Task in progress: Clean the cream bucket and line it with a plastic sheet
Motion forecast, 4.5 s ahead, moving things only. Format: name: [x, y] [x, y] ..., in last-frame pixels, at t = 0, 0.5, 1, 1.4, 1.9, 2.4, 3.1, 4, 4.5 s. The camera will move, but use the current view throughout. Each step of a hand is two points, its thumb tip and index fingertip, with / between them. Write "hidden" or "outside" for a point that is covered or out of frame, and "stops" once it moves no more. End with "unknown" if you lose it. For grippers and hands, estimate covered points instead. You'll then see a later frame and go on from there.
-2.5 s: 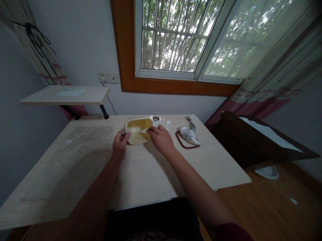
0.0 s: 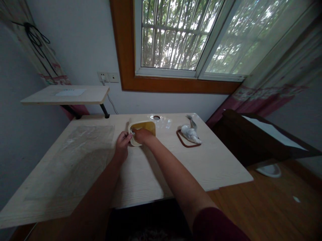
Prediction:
small white wipe: [133, 133] [134, 133] [134, 134] [135, 135] [139, 138] [136, 141] [142, 136] [139, 139] [145, 137]

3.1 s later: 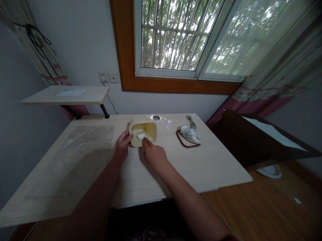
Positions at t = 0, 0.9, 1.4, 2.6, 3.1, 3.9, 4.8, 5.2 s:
small white wipe: [141, 137] [138, 139] [144, 137] [141, 137] [140, 138] [140, 137] [144, 137] [135, 139]
right hand: [147, 149]/[143, 140] [142, 153]/[140, 142] [150, 150]/[147, 140] [146, 151]/[144, 140] [144, 151]/[141, 141] [145, 151]/[142, 141] [145, 151]/[143, 138] [139, 154]/[137, 141]

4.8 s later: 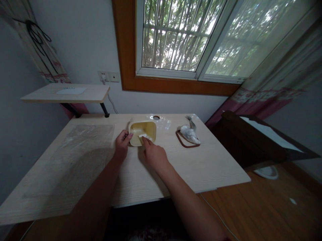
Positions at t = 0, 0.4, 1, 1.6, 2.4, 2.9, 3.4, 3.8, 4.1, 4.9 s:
cream plastic bucket: [143, 130] [143, 130] [143, 130] [145, 130] [146, 131] [146, 132] [147, 132] [148, 133] [148, 133] [151, 133]
small white wipe: [144, 136] [136, 139] [137, 136] [134, 135] hidden hidden hidden hidden hidden hidden
left hand: [133, 134]/[129, 138] [132, 134]/[129, 138] [132, 134]/[129, 138] [133, 135]/[130, 139] [135, 136]/[131, 140] [134, 137]/[130, 141] [136, 138]/[132, 142] [136, 137]/[132, 142] [136, 138]/[133, 141] [140, 139]/[135, 143]
right hand: [146, 151]/[144, 137] [140, 153]/[138, 140] [140, 144]/[140, 142] [137, 136]/[139, 136] [139, 137]/[141, 137] [137, 137]/[138, 137] [141, 136]/[144, 135] [140, 137]/[143, 138] [139, 138]/[140, 138] [145, 138]/[148, 135]

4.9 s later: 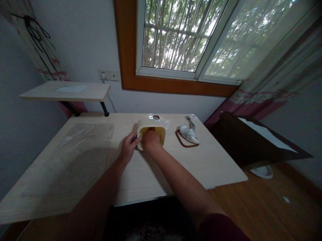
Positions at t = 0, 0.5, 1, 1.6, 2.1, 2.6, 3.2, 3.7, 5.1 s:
left hand: [140, 138]/[136, 142] [141, 138]/[136, 142] [140, 137]/[135, 142] [137, 136]/[133, 140] [136, 136]/[132, 141] [134, 135]/[130, 140] [138, 137]/[133, 141] stops
right hand: [146, 137]/[148, 135] [143, 139]/[145, 138] [141, 144]/[140, 141] [148, 146]/[146, 144] unknown

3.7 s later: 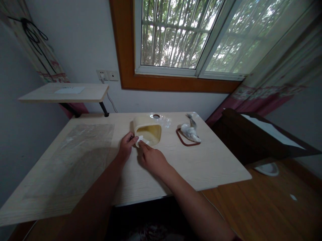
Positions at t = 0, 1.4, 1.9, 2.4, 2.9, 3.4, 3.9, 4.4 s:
small white wipe: [140, 139] [140, 139] [142, 139] [148, 137] [137, 142] [137, 141] [147, 138] [138, 142]
right hand: [144, 156]/[141, 142] [145, 153]/[142, 140] [144, 153]/[143, 141] [152, 150]/[150, 139] [142, 155]/[140, 141] [142, 155]/[140, 141] [151, 152]/[149, 139] [143, 156]/[141, 141]

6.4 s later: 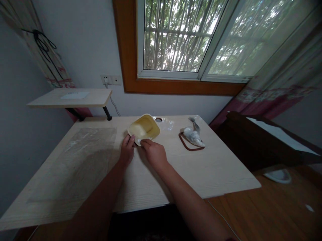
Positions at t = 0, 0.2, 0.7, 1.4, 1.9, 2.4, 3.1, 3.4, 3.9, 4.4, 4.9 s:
small white wipe: [138, 142] [140, 141] [146, 139] [146, 137] [135, 141] [136, 139] [137, 135] [137, 134] [138, 132] stops
left hand: [134, 137]/[135, 140] [134, 136]/[134, 141] [127, 134]/[126, 136] [131, 135]/[130, 138] [135, 137]/[134, 141] stops
right hand: [143, 147]/[140, 143] [145, 146]/[142, 142] [150, 143]/[146, 142] [152, 143]/[149, 141] [141, 148]/[137, 143] [135, 142]/[139, 142] [135, 140]/[140, 140] [137, 138]/[140, 138] [140, 135]/[144, 129] [138, 137]/[137, 133] [137, 138]/[140, 138]

